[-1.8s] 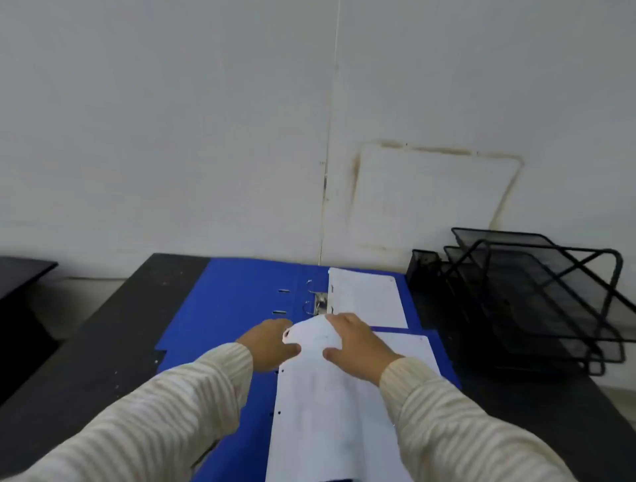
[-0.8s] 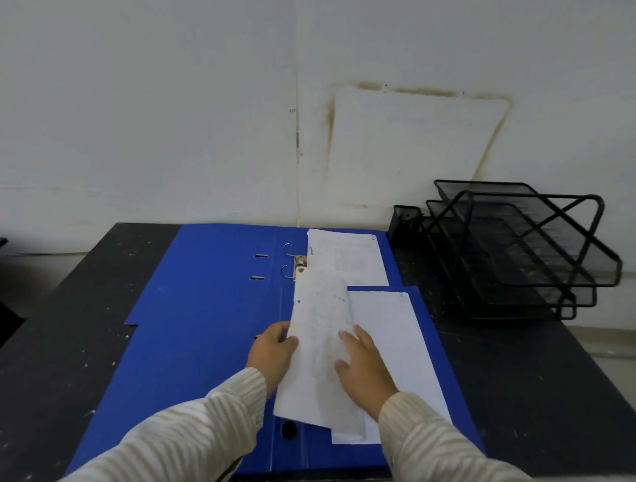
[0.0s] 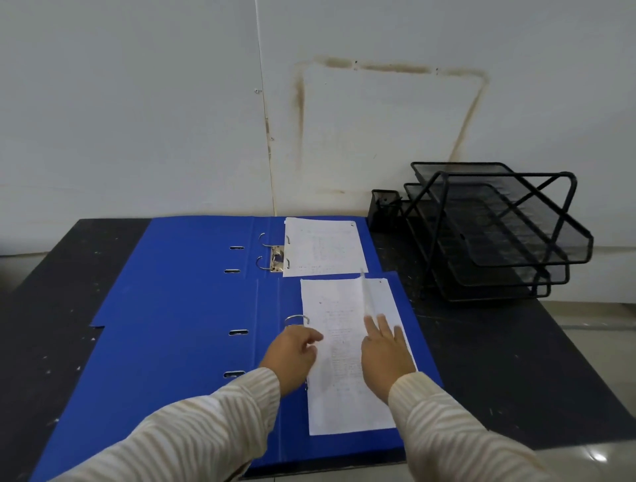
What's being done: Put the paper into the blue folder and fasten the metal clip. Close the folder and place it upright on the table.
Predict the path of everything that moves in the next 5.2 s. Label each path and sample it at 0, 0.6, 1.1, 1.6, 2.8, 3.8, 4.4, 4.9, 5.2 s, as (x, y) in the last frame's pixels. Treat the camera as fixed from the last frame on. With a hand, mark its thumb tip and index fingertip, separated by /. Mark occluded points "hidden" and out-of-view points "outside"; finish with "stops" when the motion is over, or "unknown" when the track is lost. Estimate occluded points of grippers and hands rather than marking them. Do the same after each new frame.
white punched paper sheet: (343, 353) (358, 350) stops
left hand: (312, 342)/(321, 334) (295, 351)/(295, 367) (295, 356)/(293, 360) (301, 359)/(300, 318) (304, 355)/(289, 307) (172, 394)/(147, 367) (117, 384)/(76, 380) (66, 349)/(81, 336) (126, 287)/(138, 288)
right hand: (369, 351)/(361, 345) (317, 364)/(313, 353) (322, 356)/(314, 358) (311, 318)/(310, 327) (311, 354)/(311, 321) (221, 407)/(224, 364) (212, 406)/(225, 363) (191, 388)/(216, 351) (189, 336)/(210, 309)

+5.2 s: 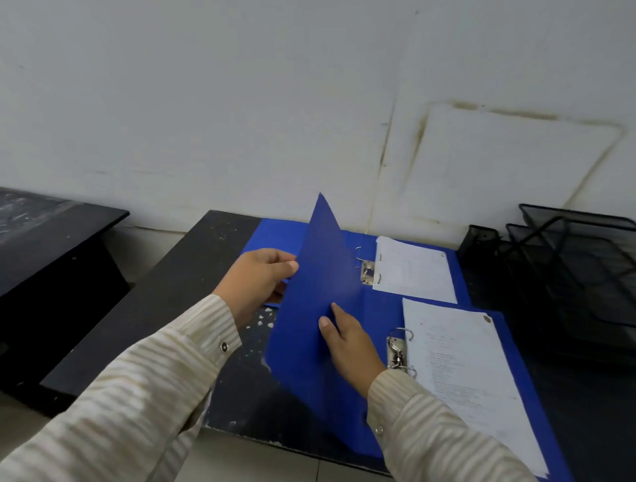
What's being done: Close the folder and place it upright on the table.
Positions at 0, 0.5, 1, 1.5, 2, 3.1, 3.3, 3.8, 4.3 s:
blue lever arch folder: (368, 353) (426, 358) (449, 363) (428, 378) (433, 381) (433, 383) (434, 379) (432, 373) (430, 374)
left hand: (294, 264)/(301, 267) (441, 313)/(451, 289) (405, 357)/(381, 327) (399, 375)/(370, 325) (386, 341)/(367, 305) (383, 315)/(369, 308) (383, 313)/(370, 312) (384, 337)/(360, 316) (384, 337)/(359, 319)
right hand: (321, 316)/(332, 299) (454, 282)/(451, 255) (533, 338)/(524, 312) (483, 395)/(508, 384) (403, 354)/(410, 334) (392, 352)/(397, 324) (393, 366)/(396, 335) (392, 369)/(396, 339) (397, 362)/(396, 340)

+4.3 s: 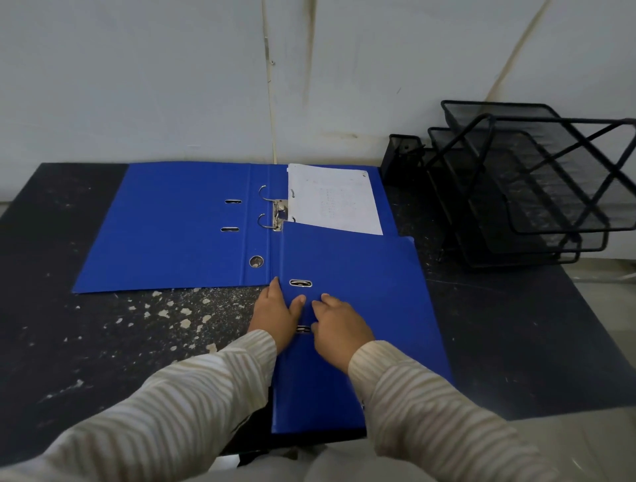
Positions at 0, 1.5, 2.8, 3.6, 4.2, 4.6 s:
left hand: (301, 295)/(271, 277) (305, 294)/(290, 279) (308, 280)/(282, 264) (310, 282)/(281, 262) (305, 321)/(280, 279) (308, 324)/(277, 285)
right hand: (317, 322)/(315, 295) (316, 342)/(318, 296) (311, 330)/(318, 287) (312, 331)/(318, 289) (317, 330)/(326, 292) (321, 336)/(325, 296)

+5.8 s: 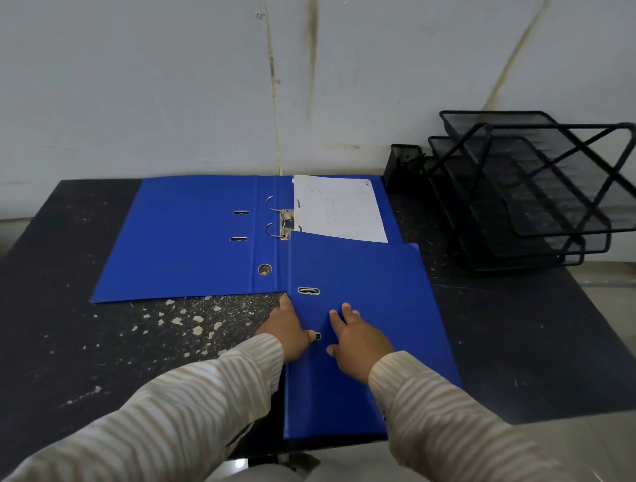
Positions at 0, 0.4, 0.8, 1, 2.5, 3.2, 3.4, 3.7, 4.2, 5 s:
white punched paper sheet: hidden hidden hidden hidden hidden hidden (377, 189) (444, 224) (471, 236) (364, 154)
blue lever arch folder: (363, 324) (362, 323) (361, 325) (362, 324) (374, 313) (385, 257) (391, 260) (419, 275) (433, 281) (348, 225)
left hand: (314, 331)/(285, 293) (320, 333)/(305, 280) (319, 335)/(311, 280) (312, 334)/(310, 279) (319, 303)/(311, 281) (350, 330)/(341, 270) (356, 343)/(355, 281) (383, 369)/(374, 294) (400, 382)/(409, 326) (343, 326)/(351, 274)
right hand: (330, 342)/(332, 304) (326, 328)/(331, 291) (326, 330)/(332, 290) (326, 331)/(332, 290) (330, 324)/(352, 291) (326, 333)/(380, 275) (329, 333)/(399, 277) (349, 355)/(423, 290) (360, 365)/(435, 295) (309, 307)/(350, 231)

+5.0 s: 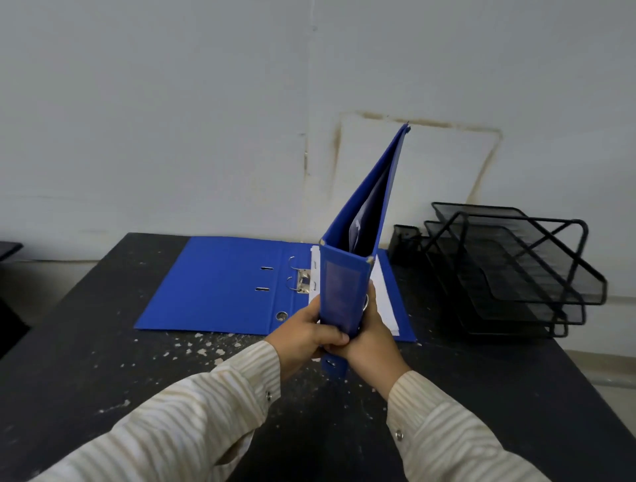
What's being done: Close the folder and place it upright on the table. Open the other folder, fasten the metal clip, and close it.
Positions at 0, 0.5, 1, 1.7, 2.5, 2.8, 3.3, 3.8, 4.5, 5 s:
white punched paper sheet: (364, 219) (192, 187) (80, 174) (89, 168) (89, 166) (86, 166) (83, 164) (83, 164) hidden hidden
blue lever arch folder: (353, 268) (223, 234) (131, 226) (141, 223) (141, 221) (139, 220) (139, 220) (123, 224) stops
left hand: (345, 342)/(353, 306) (196, 295)/(203, 261) (96, 271)/(102, 240) (103, 257)/(100, 231) (106, 259)/(98, 230) (105, 258)/(98, 230) (100, 260)/(82, 240) (155, 294)/(148, 291) (276, 308)/(270, 306) (283, 280)/(289, 282)
right hand: (320, 324)/(354, 275) (179, 302)/(201, 249) (78, 273)/(103, 229) (92, 260)/(107, 227) (95, 259)/(104, 225) (91, 260)/(98, 225) (97, 267)/(115, 238) (156, 284)/(164, 275) (311, 309)/(312, 301) (306, 299)/(318, 282)

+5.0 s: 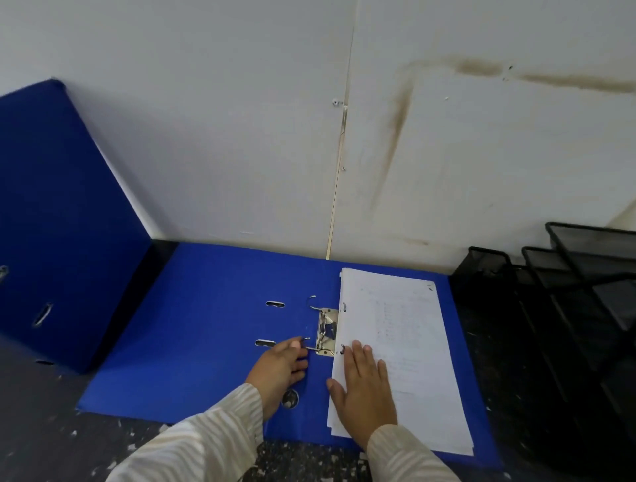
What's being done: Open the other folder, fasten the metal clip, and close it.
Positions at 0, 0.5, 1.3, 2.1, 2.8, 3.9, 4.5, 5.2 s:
left hand: (297, 339)/(306, 337) (317, 335)/(326, 344) (327, 336)/(328, 347) (328, 340)/(330, 290) (328, 338)/(335, 298) (333, 341)/(334, 297) (336, 342)/(334, 299) (321, 365)/(302, 318)
right hand: (329, 371)/(348, 338) (330, 373)/(347, 342) (339, 343)/(338, 342) (340, 319)/(341, 302) (343, 302)/(340, 314) (335, 345)/(340, 347) (338, 323)/(337, 307) (343, 383)/(342, 360)

